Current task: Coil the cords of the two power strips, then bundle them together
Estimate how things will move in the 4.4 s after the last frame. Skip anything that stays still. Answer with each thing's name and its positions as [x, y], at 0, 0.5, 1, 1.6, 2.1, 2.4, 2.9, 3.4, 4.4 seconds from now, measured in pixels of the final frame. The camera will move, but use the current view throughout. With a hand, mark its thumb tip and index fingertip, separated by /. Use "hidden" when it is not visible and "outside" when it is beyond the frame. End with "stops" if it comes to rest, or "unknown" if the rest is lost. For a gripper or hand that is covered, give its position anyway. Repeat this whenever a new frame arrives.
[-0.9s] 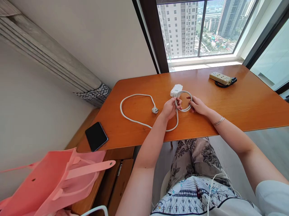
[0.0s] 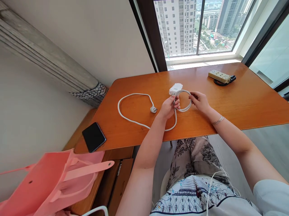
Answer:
left hand: [176, 94]/[177, 98] [174, 92]/[176, 97] [174, 92]/[175, 95] [176, 93]/[177, 97] [178, 94]/[180, 99] [177, 94]/[180, 98] [181, 94]/[182, 97] [172, 89]/[174, 96] [171, 91]/[175, 94]
right hand: [187, 95]/[187, 95] [181, 100]/[186, 106] [182, 103]/[185, 105] [188, 95]/[188, 88] [188, 95]/[187, 94] [190, 91]/[189, 93] [190, 91]/[191, 93] [183, 102]/[188, 88] [178, 108]/[179, 107]

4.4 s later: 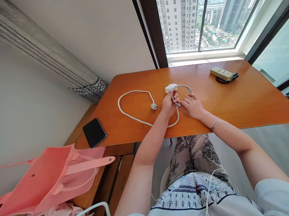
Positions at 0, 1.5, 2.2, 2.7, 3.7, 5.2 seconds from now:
white power strip with cord: [172, 89] [160, 82] [173, 82] [174, 80] [185, 82] [182, 89]
left hand: [172, 88]/[176, 91] [161, 86]/[165, 90] [172, 87]/[175, 94] [178, 88]/[178, 96] [185, 95]/[181, 99] [184, 96]/[182, 102]
right hand: [179, 105]/[180, 105] [186, 93]/[185, 94] [208, 81]/[208, 82] [192, 89]/[191, 84] [189, 96]/[186, 93] [188, 78]/[188, 64]

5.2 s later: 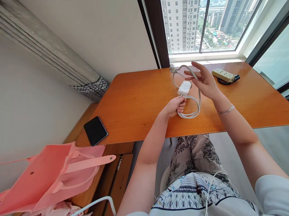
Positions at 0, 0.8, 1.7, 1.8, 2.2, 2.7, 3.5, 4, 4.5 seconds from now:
white power strip with cord: [185, 89] [196, 95] [196, 99] [195, 97] [191, 95] [195, 96] [194, 109] [195, 111] [191, 106]
left hand: [186, 96]/[184, 101] [192, 104]/[188, 108] [193, 102]/[189, 107] [192, 100]/[189, 106] [189, 97]/[187, 103] [190, 99]/[187, 105] [195, 103]/[190, 109] [192, 102]/[191, 109] [187, 100]/[185, 107]
right hand: [191, 78]/[192, 64] [183, 69]/[182, 55] [174, 79]/[167, 75] [175, 79]/[170, 76] [180, 72]/[176, 68] [175, 69]/[173, 65] [165, 100]/[158, 98] [166, 98]/[163, 97] [185, 109]/[185, 101]

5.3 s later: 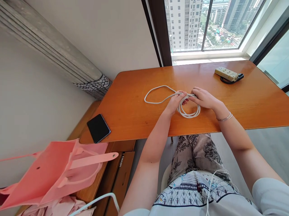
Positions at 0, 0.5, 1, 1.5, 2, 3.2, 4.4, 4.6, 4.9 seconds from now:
white power strip with cord: [191, 104] [194, 98] [193, 94] [192, 95] [187, 87] [172, 82] [188, 96] stops
left hand: [186, 91]/[185, 96] [186, 95]/[180, 86] [184, 86]/[185, 94] [181, 84]/[183, 94] [171, 82]/[176, 90] [155, 84]/[161, 87] [182, 89]/[181, 98] [184, 90]/[182, 98] [185, 92]/[182, 95]
right hand: [188, 97]/[192, 99] [195, 92]/[199, 94] [198, 85]/[200, 89] [195, 85]/[199, 92] [190, 103]/[191, 101] [211, 95]/[212, 93] [188, 89]/[180, 88] [187, 91]/[179, 87] [186, 94]/[182, 88]

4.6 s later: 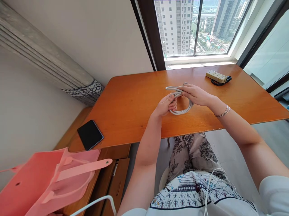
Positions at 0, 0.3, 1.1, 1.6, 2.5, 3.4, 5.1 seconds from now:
white power strip with cord: [182, 99] [182, 100] [185, 98] [179, 90] [181, 91] [183, 92] [180, 100]
left hand: [177, 92]/[175, 100] [179, 94]/[176, 98] [177, 93]/[176, 98] [165, 84]/[167, 94] [172, 88]/[171, 98] [175, 89]/[175, 98] [166, 89]/[172, 96]
right hand: [181, 93]/[173, 90] [180, 96]/[175, 90] [179, 89]/[174, 86] [183, 101]/[181, 108] [182, 98]/[182, 100] [184, 92]/[186, 90] unknown

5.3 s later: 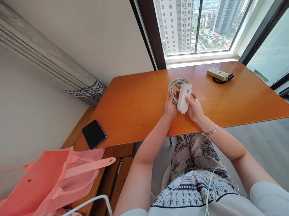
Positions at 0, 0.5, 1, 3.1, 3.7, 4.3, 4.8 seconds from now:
white power strip with cord: [184, 98] [191, 95] [194, 103] hidden [241, 91] stops
left hand: [170, 88]/[174, 96] [180, 93]/[179, 91] [185, 94]/[182, 94] [191, 105]/[189, 101] [191, 108]/[191, 103] [190, 107]/[192, 106] [188, 109]/[188, 111]
right hand: [185, 96]/[189, 93] [193, 97]/[194, 90] [194, 106]/[194, 92] unknown

